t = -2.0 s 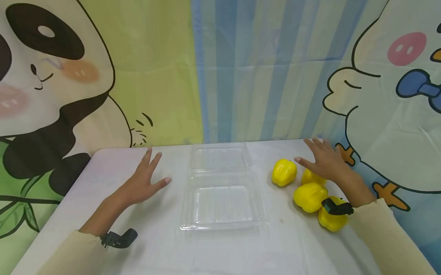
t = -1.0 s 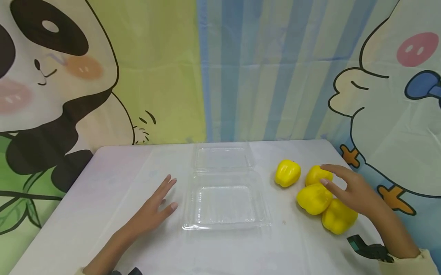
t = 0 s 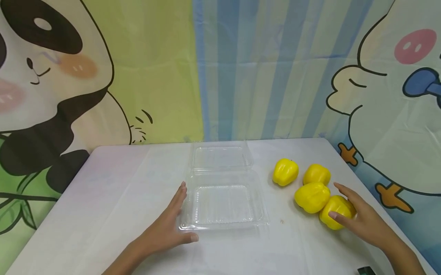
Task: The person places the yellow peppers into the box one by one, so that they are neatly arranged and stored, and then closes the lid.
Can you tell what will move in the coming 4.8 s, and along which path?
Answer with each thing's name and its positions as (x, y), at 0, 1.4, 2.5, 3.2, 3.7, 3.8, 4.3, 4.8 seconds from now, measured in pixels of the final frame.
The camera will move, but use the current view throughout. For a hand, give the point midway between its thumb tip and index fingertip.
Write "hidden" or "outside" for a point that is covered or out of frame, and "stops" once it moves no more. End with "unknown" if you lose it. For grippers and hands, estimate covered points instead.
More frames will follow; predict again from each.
yellow bell pepper: (336, 212) (337, 215) (336, 210) (315, 199) (297, 188) (293, 186) (277, 179) (264, 176)
right hand: (330, 198) (334, 213) (334, 205) (314, 197) (297, 185) (293, 184) (277, 177) (265, 173)

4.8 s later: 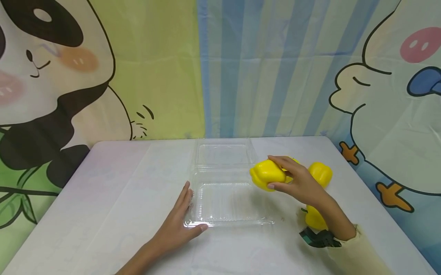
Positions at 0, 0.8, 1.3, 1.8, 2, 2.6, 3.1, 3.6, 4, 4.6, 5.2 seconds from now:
yellow bell pepper: (267, 175) (251, 173) (240, 172) (230, 176) (223, 178) (215, 183) (212, 187) (211, 190) (210, 201) (210, 201) (212, 190)
right hand: (267, 171) (250, 170) (238, 169) (227, 173) (220, 175) (212, 182) (209, 186) (208, 190) (212, 194) (213, 194) (217, 188)

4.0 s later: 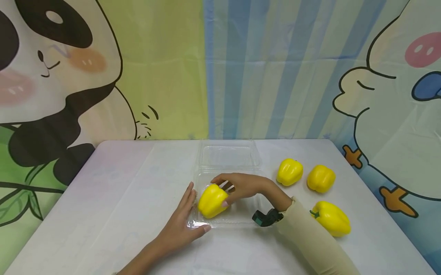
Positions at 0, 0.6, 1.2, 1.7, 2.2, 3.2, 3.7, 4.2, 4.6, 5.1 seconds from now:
yellow bell pepper: (213, 201) (213, 201) (215, 190) (215, 189) (215, 192) (216, 187) stops
right hand: (215, 194) (216, 195) (220, 189) (220, 187) (219, 190) (219, 185) (220, 182) (222, 181) (230, 175) (242, 175)

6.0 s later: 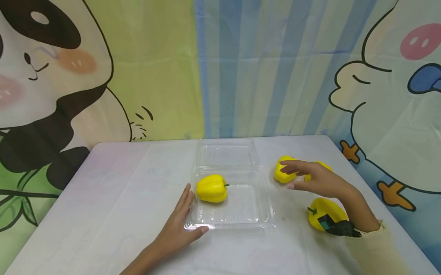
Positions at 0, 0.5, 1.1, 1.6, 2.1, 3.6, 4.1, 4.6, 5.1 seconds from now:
yellow bell pepper: (326, 214) (326, 214) (326, 214) (326, 214) (327, 216) (308, 206) (299, 198) (288, 195) (280, 187)
right hand: (282, 176) (311, 169) (314, 192) (313, 210) (314, 213) (305, 199) (299, 193) (292, 190) (288, 182)

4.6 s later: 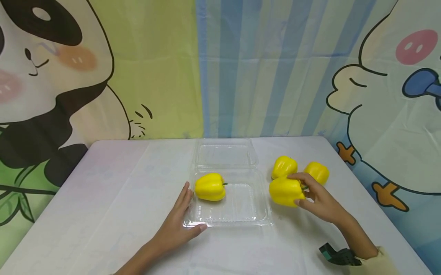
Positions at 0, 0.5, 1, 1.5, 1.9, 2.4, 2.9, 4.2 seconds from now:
yellow bell pepper: (287, 192) (279, 185) (271, 183) (265, 180) (256, 177) (249, 178) (245, 181) (241, 184)
right hand: (290, 189) (285, 181) (277, 181) (272, 178) (263, 176) (255, 176) (249, 179) (245, 182)

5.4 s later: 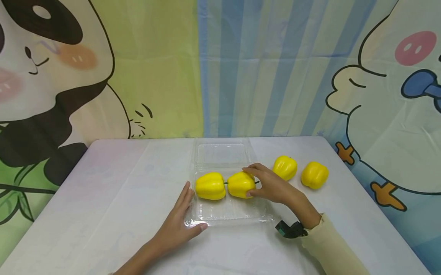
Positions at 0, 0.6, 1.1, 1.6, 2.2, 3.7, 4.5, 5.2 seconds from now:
right hand: (243, 183) (241, 182) (243, 180) (254, 170) (278, 156) (278, 170) (278, 167) (278, 161)

